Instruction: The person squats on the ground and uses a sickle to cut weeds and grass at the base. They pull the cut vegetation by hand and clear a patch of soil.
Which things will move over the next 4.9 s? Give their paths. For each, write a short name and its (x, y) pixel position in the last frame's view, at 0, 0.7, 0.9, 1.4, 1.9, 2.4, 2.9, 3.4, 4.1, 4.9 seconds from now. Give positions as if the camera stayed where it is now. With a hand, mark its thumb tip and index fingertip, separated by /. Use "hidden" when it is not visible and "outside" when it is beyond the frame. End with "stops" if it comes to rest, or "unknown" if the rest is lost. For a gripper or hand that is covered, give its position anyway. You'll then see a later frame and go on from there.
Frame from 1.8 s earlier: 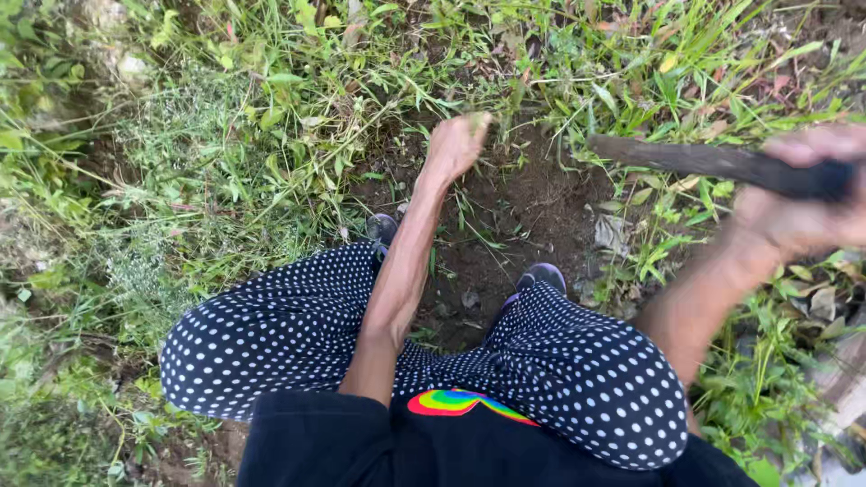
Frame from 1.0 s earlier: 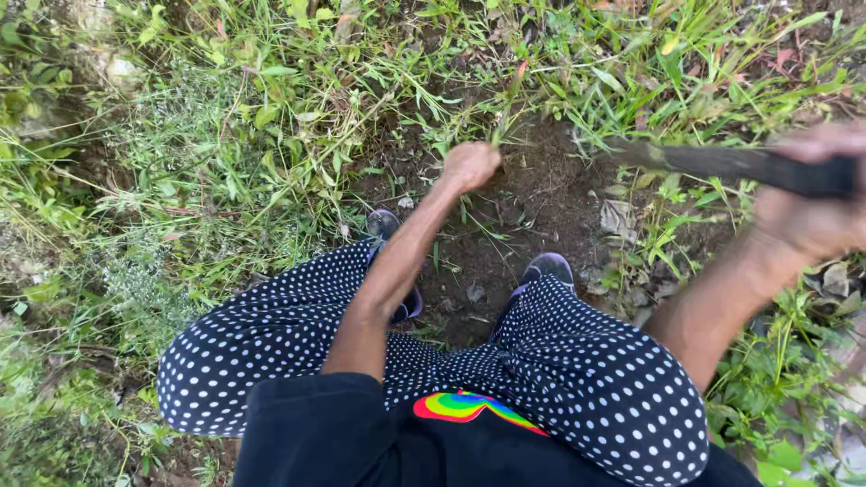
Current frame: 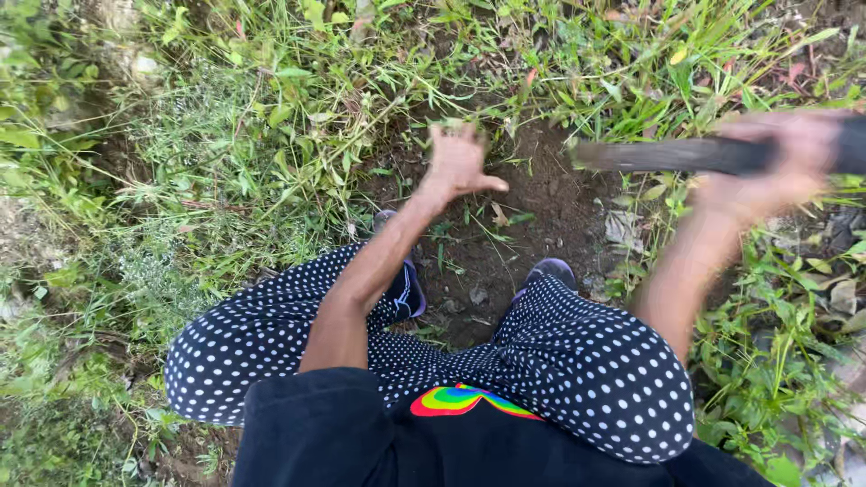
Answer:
black-handled machete: (710, 156) (702, 174) (652, 146) (681, 159) (609, 97) (583, 104) (777, 114) (737, 72) (532, 171) (617, 119)
left hand: (503, 187)/(475, 149) (501, 156)/(496, 163) (509, 173)/(491, 139) (545, 186)/(549, 164) (523, 97)/(523, 80) (537, 124)/(527, 122) (531, 107)/(526, 111) (509, 105)/(509, 114) (465, 108)/(462, 113) (546, 114)/(528, 39)
right hand: (766, 129)/(759, 132) (822, 163)/(824, 149) (687, 121)/(693, 120) (728, 163)/(773, 109) (685, 152)/(668, 126) (550, 176)/(578, 145) (634, 160)/(673, 145) (587, 142)/(607, 132) (536, 220)/(541, 206) (595, 179)/(598, 176)

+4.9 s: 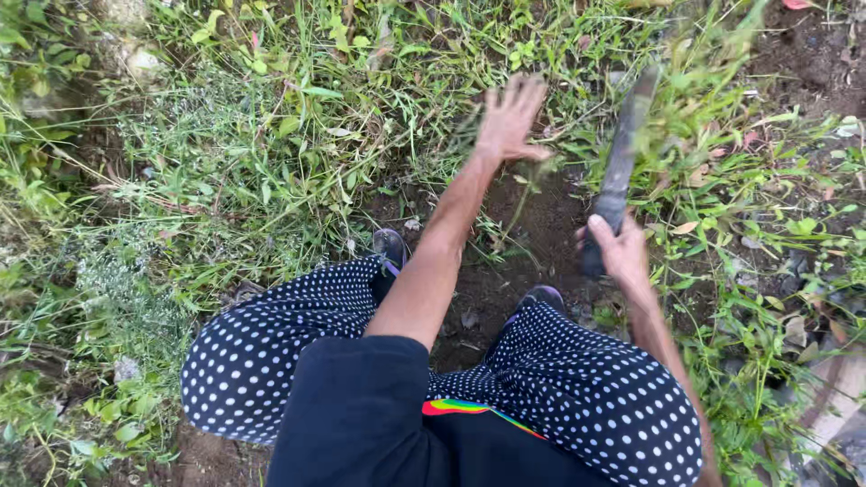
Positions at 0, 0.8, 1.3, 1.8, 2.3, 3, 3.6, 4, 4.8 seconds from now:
black-handled machete: (620, 165) (626, 104) (619, 132) (827, 219) (627, 186) (677, 173) outside (607, 225) (571, 188)
bunch of cut green weeds: hidden hidden hidden (651, 139) (601, 100) (601, 140) (574, 155) (537, 105) (435, 92)
left hand: (551, 153)/(540, 85) (455, 159)/(451, 166) (457, 166)/(450, 148) (663, 211)/(658, 201) (601, 152)/(600, 151) (564, 172)/(560, 150) (605, 153)/(618, 134) (551, 125)/(547, 129) (466, 113)/(464, 114)
right hand: (597, 217)/(598, 214) (568, 161)/(580, 155) (557, 192)/(572, 188) (771, 211)/(821, 207) (605, 229)/(613, 226) (646, 229)/(665, 212) (824, 194)/outside (593, 273)/(610, 258) (574, 241)/(586, 224)

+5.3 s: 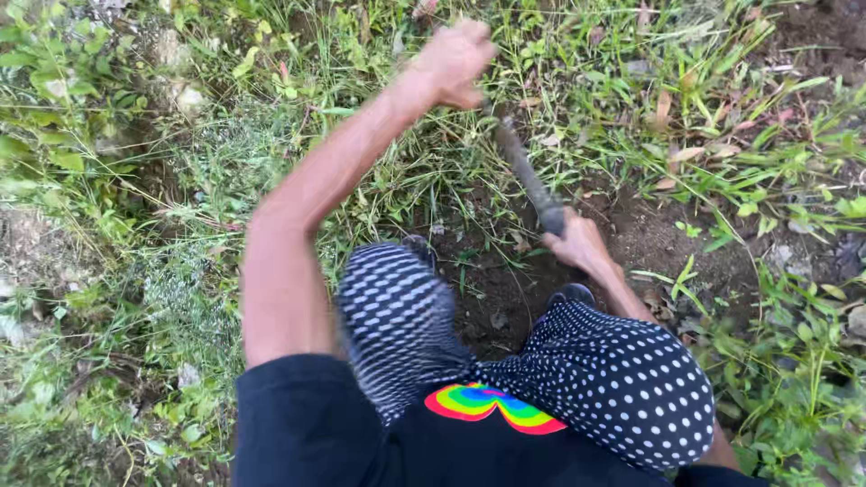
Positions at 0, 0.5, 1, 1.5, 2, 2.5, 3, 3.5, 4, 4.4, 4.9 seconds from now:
black-handled machete: (528, 176) (510, 144) (481, 198) (468, 185) (477, 188) (437, 165) (460, 172) (500, 186) (496, 167) (576, 234) (560, 214)
bunch of cut green weeds: (433, 149) (421, 122) (405, 160) (314, 177) hidden hidden hidden hidden hidden hidden hidden
left hand: (466, 90)/(470, 67) (461, 130)/(456, 131) (434, 147)/(432, 146) (281, 193)/(281, 184) (429, 144)/(419, 133) (397, 113)/(396, 118) (414, 140)/(407, 144) (450, 87)/(443, 65) (445, 88)/(440, 98) (491, 129)/(490, 98) (536, 105)/(538, 117)
right hand: (546, 237)/(565, 213) (524, 175)/(525, 163) (485, 226)/(477, 208) (481, 224)/(476, 204) (507, 222)/(507, 203) (462, 188)/(464, 185) (476, 201)/(478, 173) (512, 210)/(523, 196) (508, 202)/(518, 179) (591, 277)/(591, 265) (570, 236)/(569, 231)

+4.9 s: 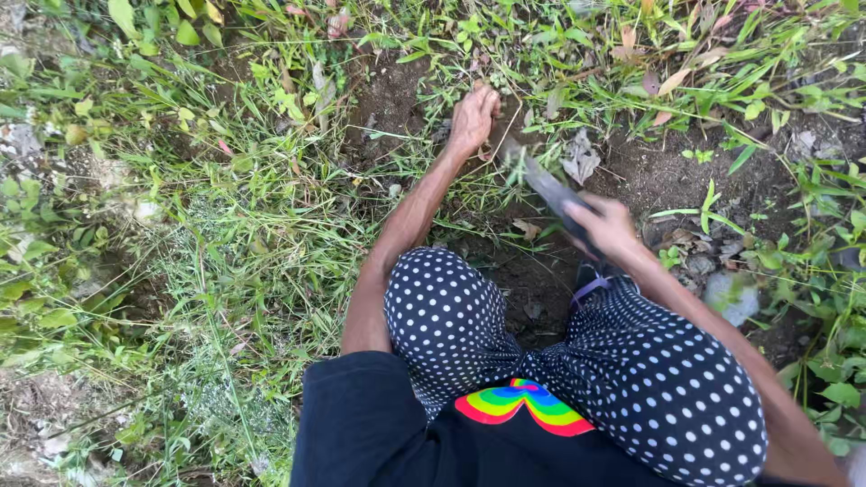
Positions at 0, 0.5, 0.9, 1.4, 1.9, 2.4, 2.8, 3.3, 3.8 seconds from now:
black-handled machete: (555, 193) (598, 221) (570, 190) (580, 222) (556, 205) (587, 219) (587, 191) (626, 203) (577, 112)
left hand: (490, 92)/(496, 102) (491, 98)/(497, 93) (467, 99)/(464, 98) (516, 209)/(502, 144) (488, 193)/(459, 138) (457, 132)/(453, 133) (521, 133)/(500, 116) (488, 174)/(474, 155) (497, 115)/(487, 111)
right hand: (573, 213)/(571, 206) (619, 257)/(628, 233) (581, 212)/(592, 180) (600, 253)/(605, 229) (579, 225)/(584, 209) (604, 247)/(615, 227) (622, 216)/(620, 212) (664, 254)/(669, 224) (618, 118)/(626, 98)

